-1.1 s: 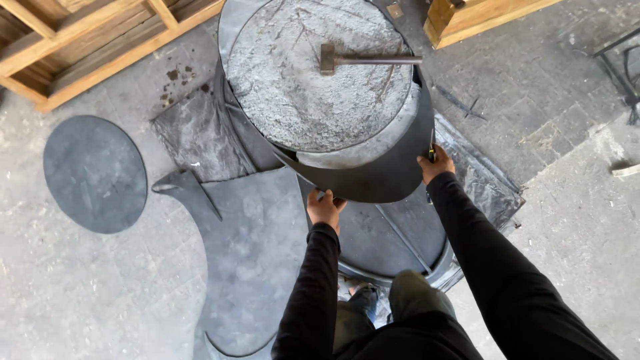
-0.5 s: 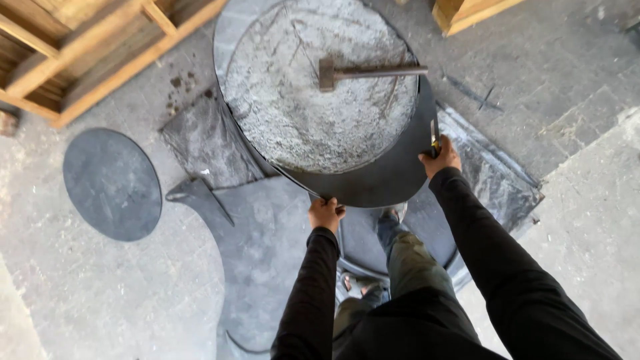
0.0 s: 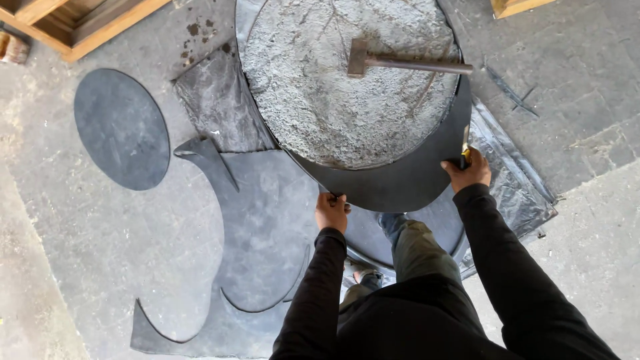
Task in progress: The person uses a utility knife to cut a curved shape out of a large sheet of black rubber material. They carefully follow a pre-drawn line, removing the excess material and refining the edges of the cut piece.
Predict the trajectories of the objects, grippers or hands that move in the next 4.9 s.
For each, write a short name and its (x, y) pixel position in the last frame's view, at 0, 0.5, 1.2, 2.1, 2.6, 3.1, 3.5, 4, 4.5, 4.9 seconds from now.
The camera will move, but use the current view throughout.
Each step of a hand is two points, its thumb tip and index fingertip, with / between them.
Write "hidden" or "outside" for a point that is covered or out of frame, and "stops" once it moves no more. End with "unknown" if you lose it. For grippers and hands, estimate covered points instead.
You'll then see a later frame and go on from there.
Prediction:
crescent-shaped black rubber piece: (402, 187) (389, 192) (396, 187) (378, 187) (378, 177) (385, 174) (382, 173) (403, 171) (397, 177) (395, 179)
yellow and black utility knife: (465, 152) (459, 149) (431, 69) (449, 115) (454, 104) (471, 114) (468, 117) (484, 117) (479, 122) (489, 130)
rusty metal hammer: (396, 62) (396, 62) (364, 55) (310, 52) stops
left hand: (343, 197)/(337, 200) (331, 202)/(327, 203) (335, 196)/(330, 195) (311, 197)/(305, 198) (309, 182)/(302, 183) (315, 175)/(310, 176) (321, 182)/(303, 176) (335, 178)/(310, 165) (347, 186)/(313, 167) (353, 198)/(311, 169)
right hand: (440, 165)/(466, 148) (441, 155)/(454, 153) (433, 83)/(444, 70) (434, 124)/(449, 122) (440, 111)/(449, 104) (448, 119)/(464, 116) (448, 119)/(458, 120) (467, 120)/(476, 123) (459, 126)/(474, 126) (464, 128)/(473, 130)

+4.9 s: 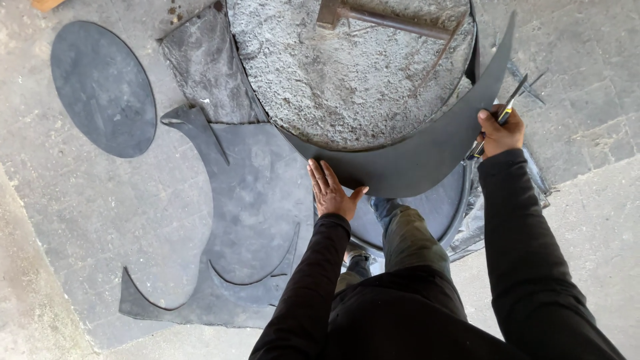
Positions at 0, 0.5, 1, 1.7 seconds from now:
crescent-shaped black rubber piece: (411, 167) (405, 172) (397, 171) (386, 173)
yellow and black utility knife: (507, 110) (484, 112) (459, 125) (433, 121)
left hand: (368, 190)/(322, 162) (360, 193)/(325, 171) (368, 195)/(346, 159) (364, 203)/(344, 168)
right hand: (480, 110)/(490, 111) (462, 118)/(478, 116) (439, 133)/(461, 113) (415, 136)/(438, 106)

